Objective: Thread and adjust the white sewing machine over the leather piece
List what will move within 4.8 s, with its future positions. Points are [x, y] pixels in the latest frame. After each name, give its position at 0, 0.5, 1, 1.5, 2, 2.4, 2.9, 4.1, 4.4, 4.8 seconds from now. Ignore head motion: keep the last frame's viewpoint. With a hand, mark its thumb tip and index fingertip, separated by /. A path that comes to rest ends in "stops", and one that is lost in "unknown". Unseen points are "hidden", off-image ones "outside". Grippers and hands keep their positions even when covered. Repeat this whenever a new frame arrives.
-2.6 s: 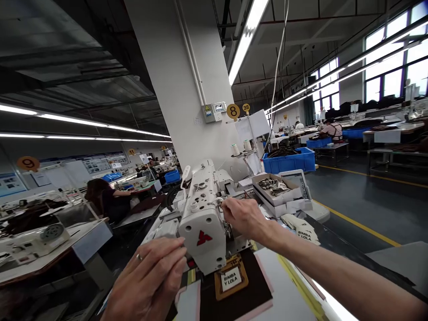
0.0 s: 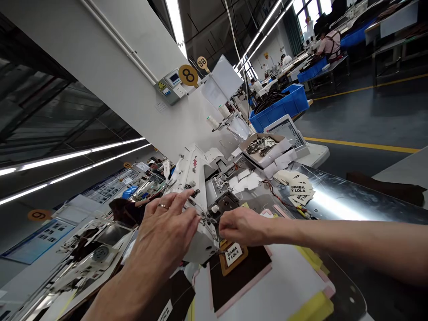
thin white sewing thread: [218, 234] [211, 234] [209, 224] [207, 221] [207, 221] [206, 224] [207, 223] stops
left hand: [198, 215]/[193, 219] [198, 209]/[193, 214] [202, 209]/[195, 208] [204, 208]/[193, 211] [204, 208]/[194, 208] [202, 207]/[193, 214] [202, 207]/[191, 218] [203, 203]/[194, 211] [204, 203]/[194, 209] [208, 204]/[196, 207]
right hand: [225, 234]/[226, 240] [216, 238]/[217, 242] [214, 226]/[215, 232] [208, 223]/[214, 224] [208, 221]/[215, 225] [211, 224]/[218, 228] [209, 226]/[221, 230] [209, 220]/[211, 223] stops

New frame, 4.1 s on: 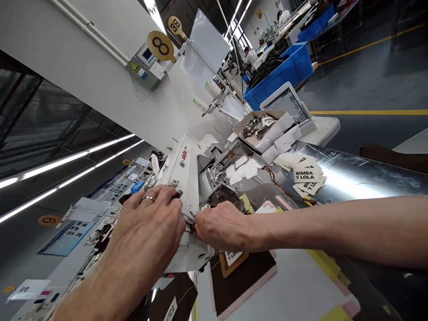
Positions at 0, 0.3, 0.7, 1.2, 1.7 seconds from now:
thin white sewing thread: [194, 228] [193, 227] [193, 227] [194, 229] [204, 230]
right hand: [198, 226]/[202, 227] [195, 226]/[205, 227] [193, 227]/[204, 228] [205, 224]/[203, 229] [209, 226]/[212, 229]

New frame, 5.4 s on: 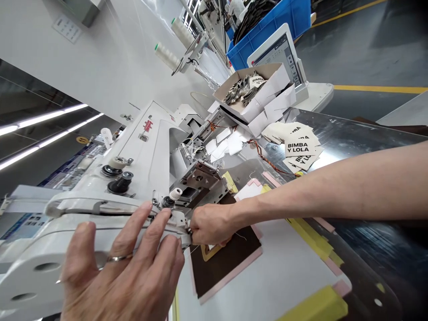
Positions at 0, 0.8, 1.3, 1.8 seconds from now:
thin white sewing thread: [191, 234] [188, 214] [192, 228] [191, 225]
right hand: [200, 239]/[207, 244] [192, 219]/[198, 216] [202, 235]/[209, 237] [202, 230]/[203, 232]

